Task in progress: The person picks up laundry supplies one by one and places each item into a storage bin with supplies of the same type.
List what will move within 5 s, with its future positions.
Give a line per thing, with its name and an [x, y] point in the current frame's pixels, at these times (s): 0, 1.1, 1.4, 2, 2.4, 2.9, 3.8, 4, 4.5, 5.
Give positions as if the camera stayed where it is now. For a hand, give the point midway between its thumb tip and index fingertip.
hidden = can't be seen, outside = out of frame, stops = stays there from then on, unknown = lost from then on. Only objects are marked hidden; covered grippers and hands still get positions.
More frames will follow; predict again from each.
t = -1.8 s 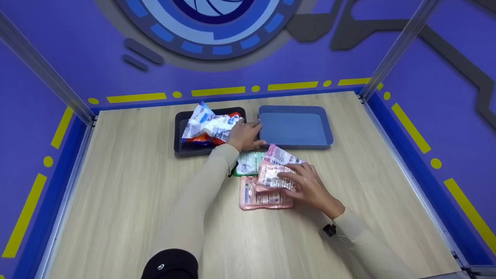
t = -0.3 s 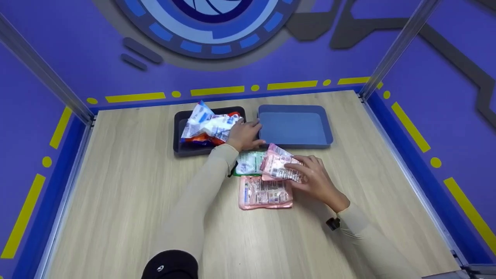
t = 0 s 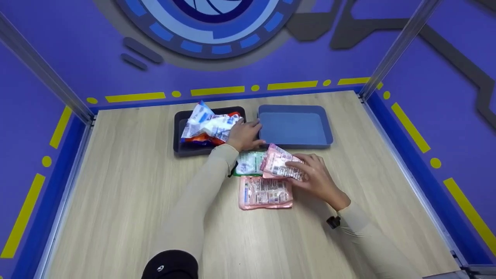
small peach-pink detergent pouch: [283, 166] [284, 159] [286, 156] [289, 149] [292, 143] [292, 137] [292, 130] [291, 128] stops
right hand: [289, 174] [292, 167] [293, 164] [295, 158] [297, 152] [297, 145] [297, 138] [296, 136] stops

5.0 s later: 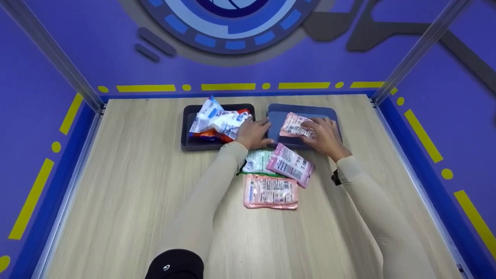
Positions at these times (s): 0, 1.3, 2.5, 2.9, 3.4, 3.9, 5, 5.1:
small peach-pink detergent pouch: [299, 127] [293, 124] [289, 123] stops
right hand: [304, 134] [296, 132] [291, 129] stops

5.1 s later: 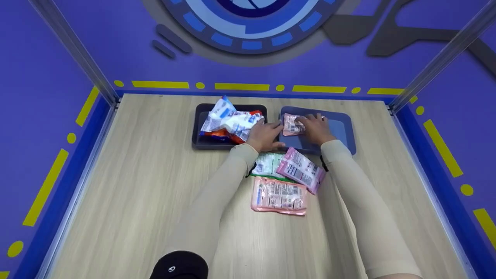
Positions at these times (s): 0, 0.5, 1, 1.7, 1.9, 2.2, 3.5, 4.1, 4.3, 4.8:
right hand: [302, 129] [303, 131] [302, 131] [302, 130] [302, 132] [301, 134] [298, 163] [299, 167] stops

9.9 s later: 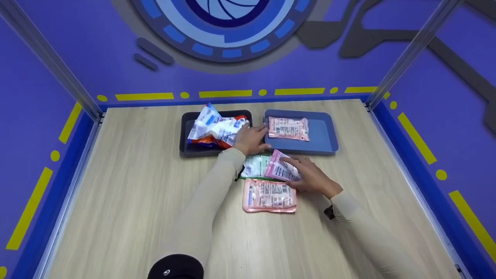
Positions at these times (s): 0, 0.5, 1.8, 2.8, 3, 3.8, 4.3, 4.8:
magenta-pink detergent pouch: [286, 168] [287, 168] [293, 166] [298, 161] [298, 160] [300, 154] [302, 151] [303, 148]
right hand: [285, 174] [287, 173] [295, 172] [299, 167] [300, 167] [303, 161] [305, 157] [307, 155]

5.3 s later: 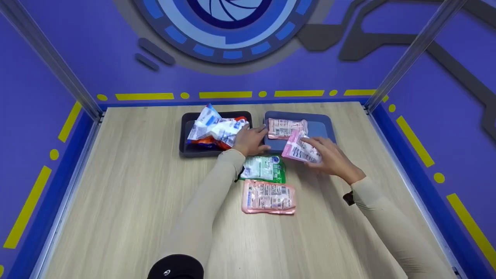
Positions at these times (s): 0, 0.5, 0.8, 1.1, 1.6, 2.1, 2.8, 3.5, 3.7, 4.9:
magenta-pink detergent pouch: [302, 148] [304, 146] [304, 145] [305, 143] [305, 139] [306, 135] [306, 128] [306, 126] stops
right hand: [306, 155] [306, 152] [307, 151] [307, 150] [308, 146] [308, 141] [309, 133] stops

